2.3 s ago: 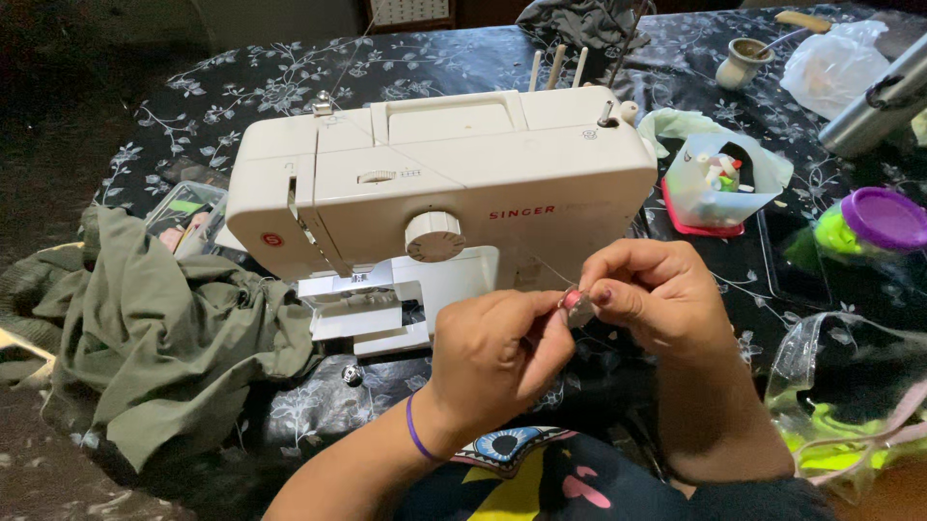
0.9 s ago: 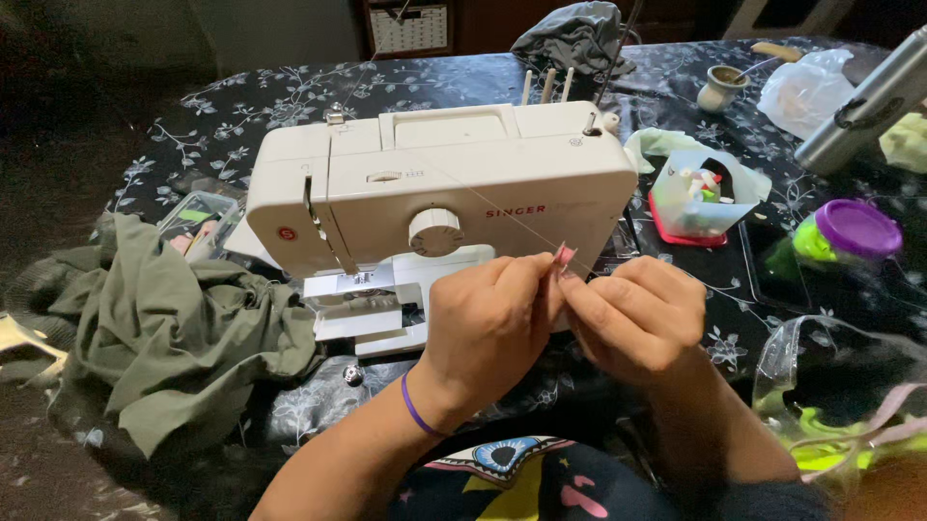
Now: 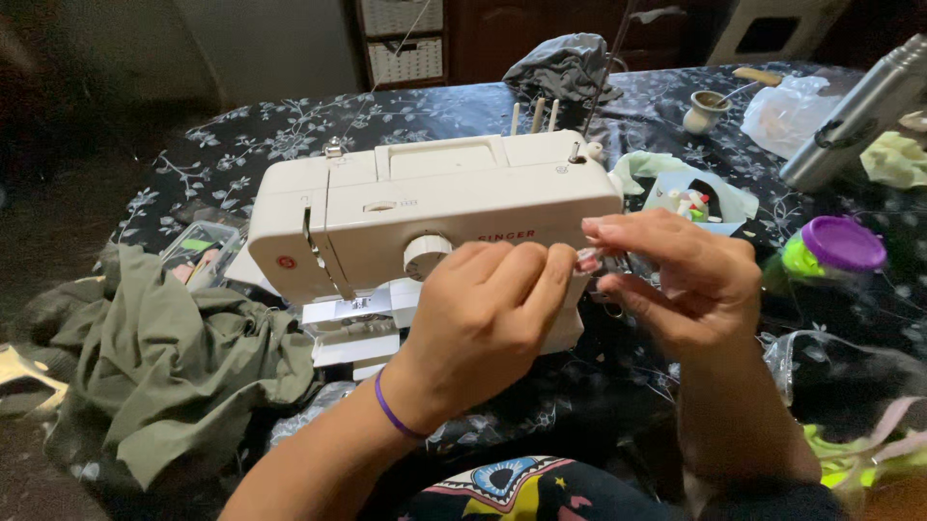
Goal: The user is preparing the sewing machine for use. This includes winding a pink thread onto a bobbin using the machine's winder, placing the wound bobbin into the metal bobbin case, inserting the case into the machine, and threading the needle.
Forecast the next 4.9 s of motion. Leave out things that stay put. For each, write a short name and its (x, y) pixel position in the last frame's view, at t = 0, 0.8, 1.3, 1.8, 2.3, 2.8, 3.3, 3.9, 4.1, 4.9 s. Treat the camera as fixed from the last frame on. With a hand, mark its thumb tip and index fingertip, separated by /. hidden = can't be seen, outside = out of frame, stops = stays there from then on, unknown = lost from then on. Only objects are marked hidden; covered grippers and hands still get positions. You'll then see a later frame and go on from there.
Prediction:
small bobbin with pink thread: (587, 260) (571, 146) (567, 143) (558, 133) (571, 144) (583, 151) stops
strand of sewing thread: hidden hidden hidden hidden hidden (530, 166) (511, 185) stops
left hand: (557, 271)/(563, 258) (553, 134)/(545, 147) (552, 136)/(538, 151) (547, 155)/(546, 151) (527, 175)/(526, 179) (530, 158)/(526, 161) (492, 180)/(489, 191) (493, 186)/(489, 193) (493, 182)/(490, 190) (491, 178)/(491, 187)
right hand: (599, 284)/(606, 233) (568, 144)/(576, 128) (566, 145)/(575, 130) (555, 141)/(559, 135) (573, 137)/(567, 137) (641, 154)/(622, 151) (655, 213)/(641, 222) (693, 216)/(685, 225) (690, 214)/(684, 219) (675, 214)/(670, 226)

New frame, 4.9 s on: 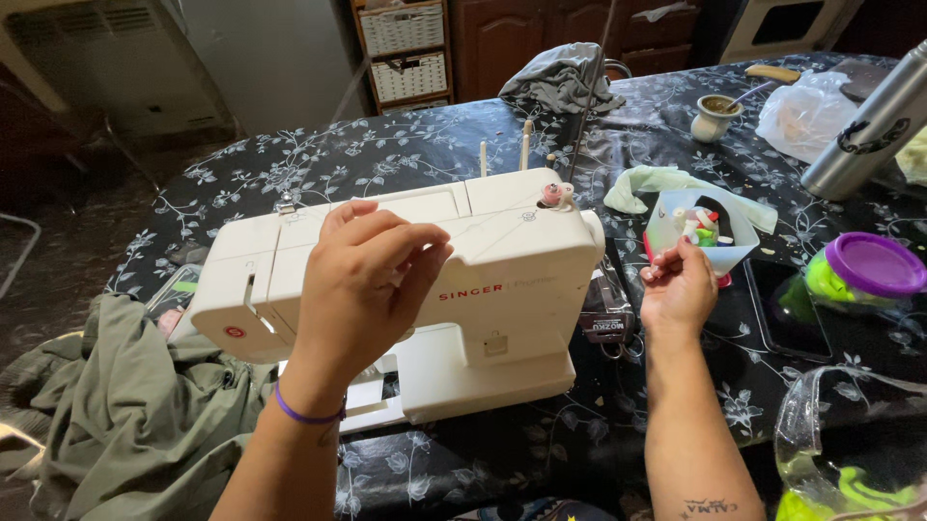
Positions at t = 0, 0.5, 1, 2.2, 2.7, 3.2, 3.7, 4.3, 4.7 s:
strand of sewing thread: (481, 232) (478, 219) hidden (417, 196) (417, 196) (417, 196) (417, 196) (417, 196) hidden
left hand: (441, 243)/(442, 252) (441, 245)/(444, 247) (437, 425)/(445, 433) (446, 415)/(437, 395) (441, 414)/(437, 395) (441, 410)/(434, 397) (440, 411)/(435, 393) (439, 411)/(435, 397) (432, 400)/(352, 371)
right hand: (679, 242)/(673, 255) (676, 239)/(670, 252) (678, 242)/(671, 255) (555, 338)/(593, 299) (560, 339)/(594, 296) (567, 338)/(585, 305) stops

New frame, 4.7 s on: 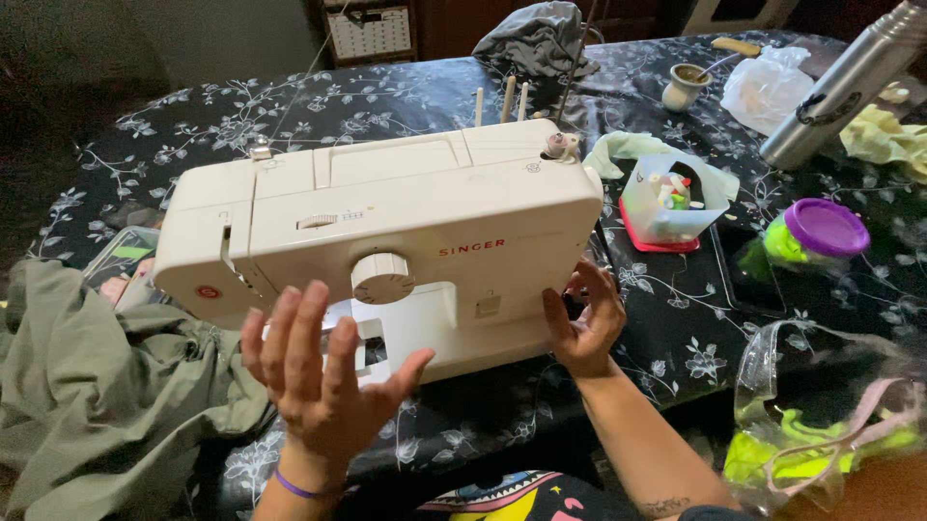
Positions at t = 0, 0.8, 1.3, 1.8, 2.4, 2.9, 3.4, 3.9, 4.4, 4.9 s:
left hand: (428, 355)/(347, 324) (415, 306)/(325, 247) (413, 306)/(328, 246) (414, 305)/(330, 245) (411, 304)/(330, 243) (410, 304)/(332, 243) (411, 302)/(333, 241) (410, 300)/(336, 241) (403, 302)/(328, 241) (397, 301)/(327, 240)

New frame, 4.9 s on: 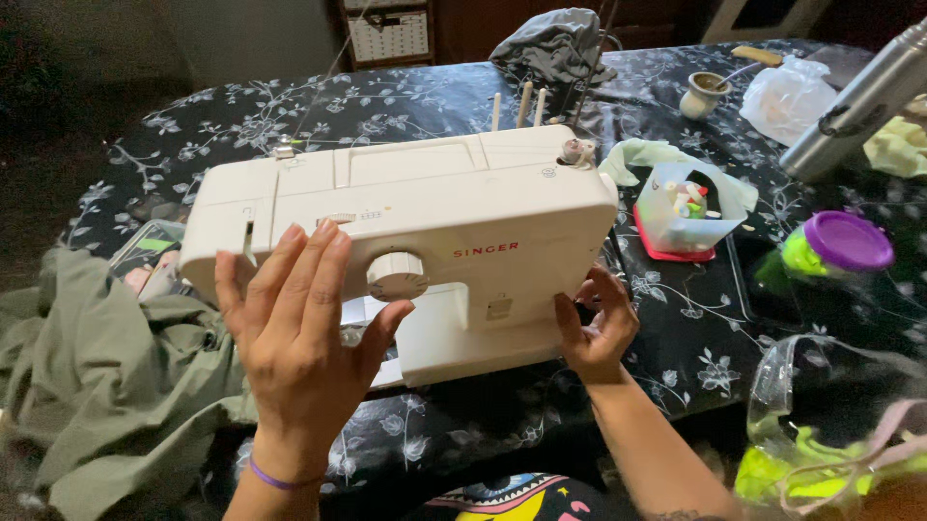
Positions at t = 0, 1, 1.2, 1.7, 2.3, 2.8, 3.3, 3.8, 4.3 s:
strand of sewing thread: hidden (374, 151) (374, 150) (373, 164) (429, 206) stops
left hand: (410, 301)/(344, 238) (271, 127)/(301, 141) (274, 116)/(300, 143) (242, 130)/(275, 136) (191, 182)/(194, 214) (98, 395)/(98, 380) (162, 387)/(165, 378) (189, 328)/(139, 307) (371, 286)/(356, 227)

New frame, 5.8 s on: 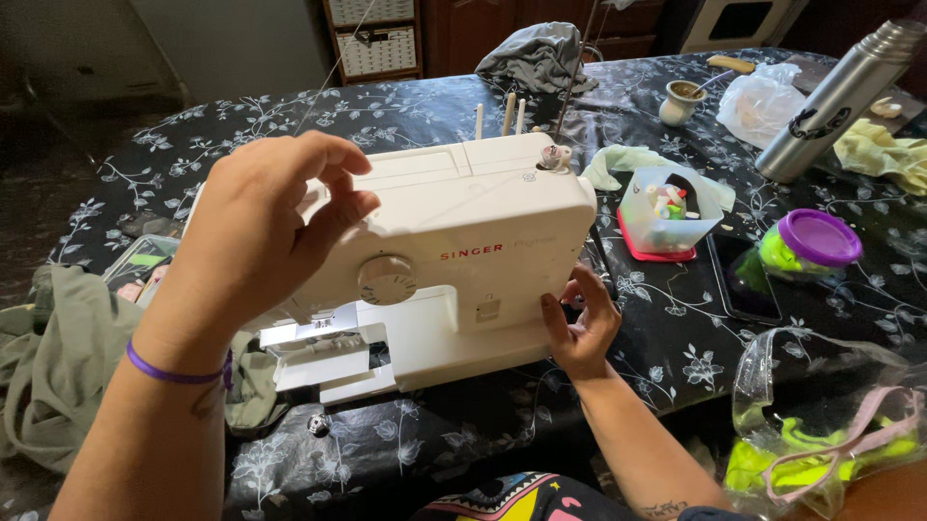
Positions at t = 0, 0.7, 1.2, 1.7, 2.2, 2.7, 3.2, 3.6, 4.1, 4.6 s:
small bobbin with pink thread: (550, 156) (550, 156) (550, 156) (550, 156) (550, 156) (541, 162) (543, 159) (580, 111) (462, 364) hidden
strand of sewing thread: (435, 214) (435, 206) (466, 178) (436, 182) hidden hidden hidden (417, 154) (416, 293) (378, 245)
left hand: (372, 198)/(356, 172) (375, 200)/(364, 191) (411, 209)/(404, 197) (414, 257)/(405, 241) (310, 383)/(305, 380) (266, 397)/(241, 379) (287, 391)/(269, 371) (277, 394)/(264, 381) (439, 402)/(448, 355) (458, 379)/(467, 411)
right hand: (549, 298)/(572, 269) (549, 298)/(571, 267) (550, 301)/(573, 270) (548, 300)/(568, 271) (605, 246)/(614, 196) (541, 169)/(530, 157) (546, 166)/(528, 159) (575, 118)/(562, 100) (455, 386)/(459, 350) (475, 391)/(430, 364)

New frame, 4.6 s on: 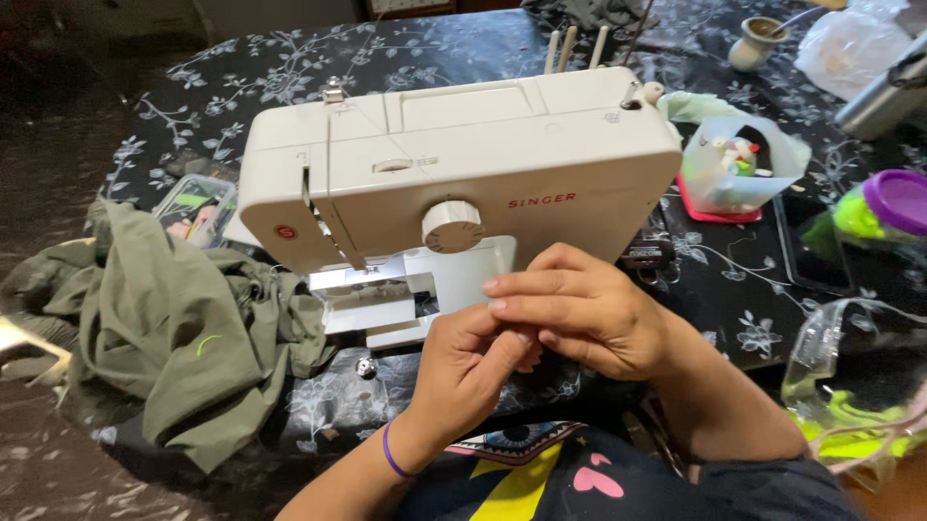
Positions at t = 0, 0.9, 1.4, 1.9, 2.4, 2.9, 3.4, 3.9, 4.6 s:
strand of sewing thread: (442, 181) (446, 188) (438, 257) (432, 318) (426, 373) (466, 333) (545, 328) (524, 330) (524, 331)
left hand: (524, 323)/(532, 356) (485, 355)/(503, 378) (419, 374)/(438, 413) (349, 356)/(372, 363) (395, 356)/(419, 354) (507, 361)/(524, 358) (521, 342)/(527, 326) (521, 333)/(527, 317) (514, 334)/(512, 318)
right hand: (547, 335)/(498, 306) (499, 324)/(508, 348) (570, 282)/(600, 308) (438, 483)/(455, 469) (494, 397)/(475, 382) (514, 364)/(512, 356) (566, 318)/(561, 318) (521, 332)/(521, 311) (543, 323)/(540, 331)

